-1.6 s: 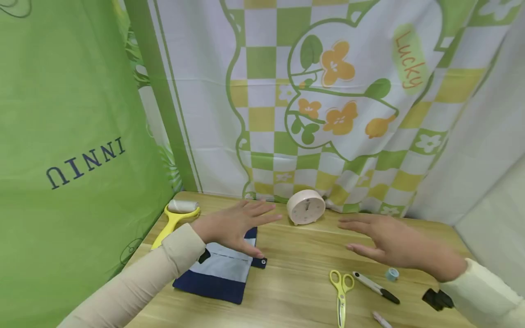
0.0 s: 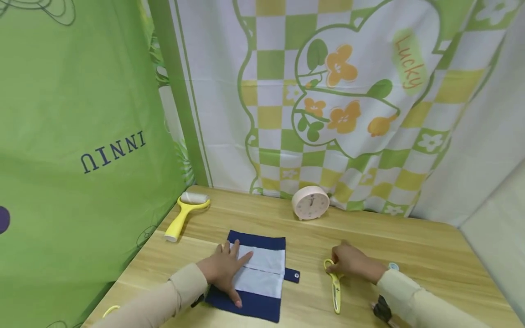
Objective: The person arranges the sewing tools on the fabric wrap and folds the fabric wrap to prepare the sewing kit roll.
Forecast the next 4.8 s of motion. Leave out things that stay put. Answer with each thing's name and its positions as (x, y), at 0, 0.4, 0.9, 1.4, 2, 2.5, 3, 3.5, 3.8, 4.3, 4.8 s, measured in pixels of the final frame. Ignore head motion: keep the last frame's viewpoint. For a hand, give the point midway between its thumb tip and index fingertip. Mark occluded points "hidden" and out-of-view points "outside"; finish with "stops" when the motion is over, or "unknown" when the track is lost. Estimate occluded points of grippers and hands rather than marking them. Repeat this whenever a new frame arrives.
navy and light blue fabric wrap: (249, 274) (260, 277) stops
yellow scissors: (335, 282) (327, 280) (332, 278) (261, 229) (240, 256) (241, 259) (238, 264) stops
white and black thread snips: (375, 278) (375, 278) (375, 278) (375, 278) (375, 278) (375, 278) (375, 278) (375, 278) (375, 278) (369, 275) (346, 244)
left hand: (252, 275) (251, 262) (246, 264) (241, 260) (239, 259) (237, 259) (237, 259) (242, 264) (250, 263) (251, 269) unknown
right hand: (334, 267) (326, 263) (322, 261) (262, 216) (245, 240) (248, 245) (249, 253) (324, 227) (380, 262) (369, 272) (340, 236)

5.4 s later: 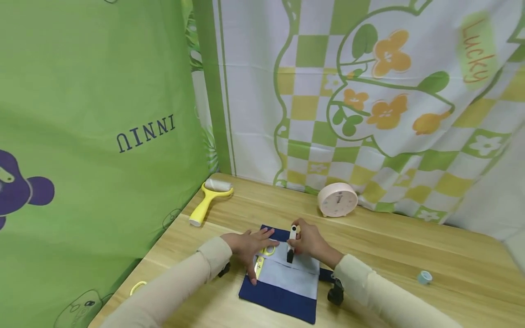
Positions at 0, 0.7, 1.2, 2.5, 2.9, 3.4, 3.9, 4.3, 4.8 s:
white and black thread snips: (292, 243) (285, 268) stops
light blue thread spool: (424, 277) (424, 277) (424, 277) hidden (274, 250) (274, 253) stops
right hand: (294, 232) (290, 252) (301, 240) unknown

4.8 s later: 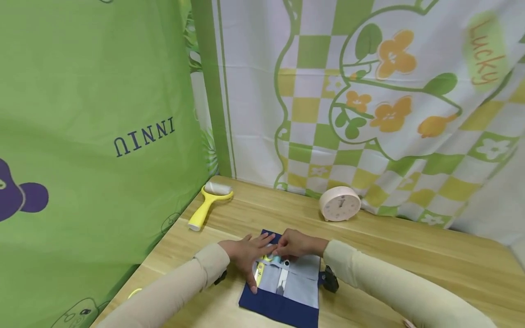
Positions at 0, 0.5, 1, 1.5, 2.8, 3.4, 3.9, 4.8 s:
pink seam ripper: outside outside outside outside (417, 323) (299, 258) (303, 258) (299, 268)
right hand: (281, 254) (282, 256) (283, 259) (284, 251) (394, 297) (300, 246) (302, 251) (300, 260)

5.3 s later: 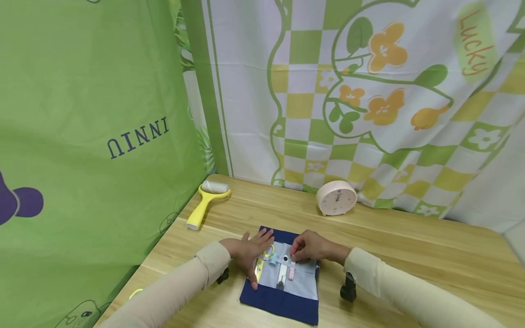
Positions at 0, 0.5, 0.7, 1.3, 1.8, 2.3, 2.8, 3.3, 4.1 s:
navy and light blue fabric wrap: (284, 273) (284, 273) (285, 272) (330, 280) (335, 280) (339, 298) (339, 295) (338, 293) (337, 281)
pink seam ripper: (292, 269) (429, 302) (429, 302) (429, 302) (429, 302) (429, 302) hidden hidden hidden
right hand: (297, 257) (316, 275) (316, 320) (379, 279) outside outside (390, 310) (388, 320) (379, 281)

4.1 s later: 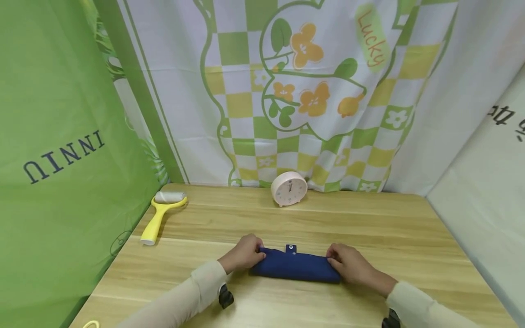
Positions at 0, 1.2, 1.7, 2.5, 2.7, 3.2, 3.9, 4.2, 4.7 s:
left hand: (267, 254) (294, 260) stops
right hand: (329, 259) (297, 246) (299, 247) (297, 254) stops

